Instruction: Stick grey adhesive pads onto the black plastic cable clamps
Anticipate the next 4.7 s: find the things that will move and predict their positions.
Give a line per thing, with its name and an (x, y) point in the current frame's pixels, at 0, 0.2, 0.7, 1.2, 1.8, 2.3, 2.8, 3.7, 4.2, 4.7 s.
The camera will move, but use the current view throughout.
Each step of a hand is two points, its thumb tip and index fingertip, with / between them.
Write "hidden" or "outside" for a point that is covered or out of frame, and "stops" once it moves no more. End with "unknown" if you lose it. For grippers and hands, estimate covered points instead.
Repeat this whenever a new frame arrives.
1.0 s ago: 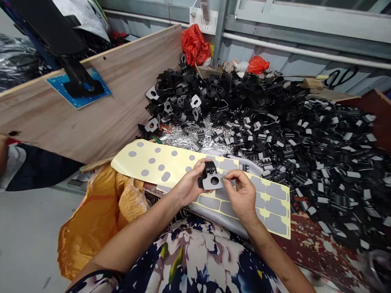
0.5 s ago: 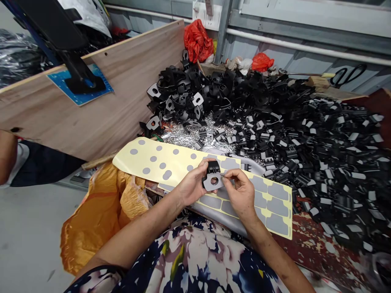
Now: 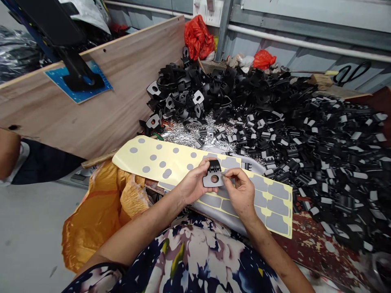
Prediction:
black plastic cable clamp: (213, 173) (213, 173) (209, 175) (192, 129) hidden hidden hidden hidden hidden hidden
grey adhesive pad: (213, 180) (213, 180) (212, 187) (194, 134) hidden hidden hidden hidden hidden hidden
black plastic cable clamp: hidden hidden hidden hidden hidden (235, 114) (246, 166) (235, 176) (233, 185) (225, 181)
left hand: (211, 162)/(216, 161) (215, 169)/(216, 162) (218, 181)/(210, 166) (187, 137)/(186, 117) (209, 156)/(208, 156) (209, 155)/(208, 155) (217, 167)/(218, 158) (243, 181)/(239, 166) (234, 176)/(237, 173) (227, 170)/(228, 168)
right hand: (225, 177)/(226, 178) (225, 177)/(226, 179) (220, 183)/(227, 176) (232, 147)/(229, 147) (218, 109)/(221, 97) (232, 124)/(230, 119) (251, 163)/(238, 162) (235, 217)/(230, 218) (254, 199)/(256, 194) (256, 197)/(259, 195)

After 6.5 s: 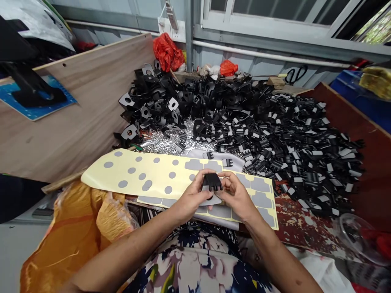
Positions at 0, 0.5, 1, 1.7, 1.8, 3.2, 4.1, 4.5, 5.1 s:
black plastic cable clamp: hidden (202, 130) (197, 157) (214, 160) (213, 158) (212, 176) hidden hidden hidden
grey adhesive pad: hidden hidden hidden (208, 186) (192, 231) (215, 189) hidden hidden hidden
black plastic cable clamp: hidden hidden hidden hidden hidden hidden hidden (188, 155) (177, 159)
left hand: (214, 193)/(214, 176) (161, 134)/(159, 124) (202, 164)/(193, 150) (217, 162)/(215, 152) (217, 160)/(214, 150) (222, 180)/(212, 168) (169, 135)/(169, 126) (185, 163)/(186, 147) (180, 160)/(174, 150)
right hand: (215, 190)/(218, 177) (211, 137)/(207, 135) (208, 164)/(203, 166) (217, 201)/(210, 203) (217, 215)/(211, 212) (224, 183)/(221, 177) (204, 124)/(207, 115) (196, 143)/(186, 135) (203, 170)/(199, 168)

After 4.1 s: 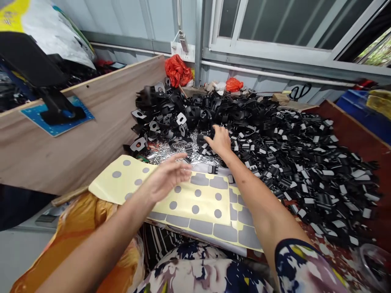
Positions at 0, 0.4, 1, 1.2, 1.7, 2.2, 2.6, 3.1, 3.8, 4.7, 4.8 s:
black plastic cable clamp: hidden (195, 171) (182, 173) (182, 173) (198, 187) (200, 189) (198, 189) (195, 193) (204, 196) hidden hidden
grey adhesive pad: hidden hidden hidden (199, 209) (206, 197) (203, 196) (202, 202) (202, 204) (201, 211) hidden hidden
left hand: (178, 153)/(177, 143) (193, 182)/(193, 163) (185, 175)/(180, 164) (185, 174)/(179, 162) (196, 179)/(201, 176) (197, 179)/(202, 176) (208, 192)/(199, 180) (207, 194)/(197, 185) (205, 200)/(205, 193) (148, 216)/(148, 204) (163, 204)/(164, 191)
right hand: (210, 139)/(213, 130) (203, 160)/(193, 151) (209, 187)/(205, 184) (212, 199)/(210, 196) (214, 192)/(217, 185) (213, 191)/(214, 187) (211, 196)/(210, 193) (206, 199)/(208, 188) (213, 208)/(210, 210) (229, 125)/(227, 130) (226, 133)/(223, 135)

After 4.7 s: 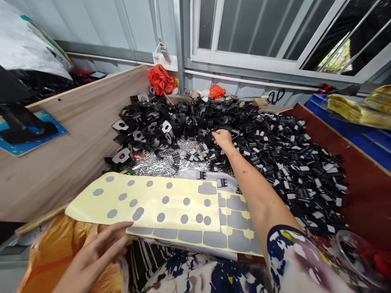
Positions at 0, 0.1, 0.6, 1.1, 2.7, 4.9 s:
black plastic cable clamp: (210, 136) (204, 135) (200, 211) (205, 215) (190, 199) hidden
grey adhesive pad: (207, 188) (207, 188) (207, 188) (207, 189) (196, 213) hidden
yellow backing sheet with grey dots: (148, 201) (148, 201) (148, 201) (148, 201) (148, 201) outside
left hand: (130, 234)/(131, 221) (146, 218)/(149, 204) (203, 212)/(211, 196) (205, 218)/(215, 201) (200, 204)/(190, 188) unknown
right hand: (214, 130)/(212, 135) (211, 139)/(208, 140) (221, 192)/(215, 189) (213, 190)/(207, 186) (204, 204)/(204, 197) (214, 279)/(200, 237)

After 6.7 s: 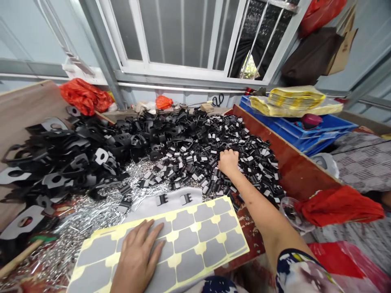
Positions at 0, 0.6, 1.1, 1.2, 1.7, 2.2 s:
black plastic cable clamp: hidden (214, 150) (172, 208) (167, 219) (149, 233) (161, 225)
yellow sheet of grey pads: (165, 248) (165, 248) (165, 248) (165, 248) (138, 252) (144, 250)
left hand: (158, 241)/(161, 226) (131, 239)/(133, 226) (171, 218)/(162, 194) (173, 221)/(167, 195) (154, 233)/(151, 214) (167, 226)/(165, 207)
right hand: (220, 161)/(220, 158) (219, 152)/(214, 144) (173, 195)/(165, 195) (172, 203)/(163, 202) (192, 210)/(182, 206) outside

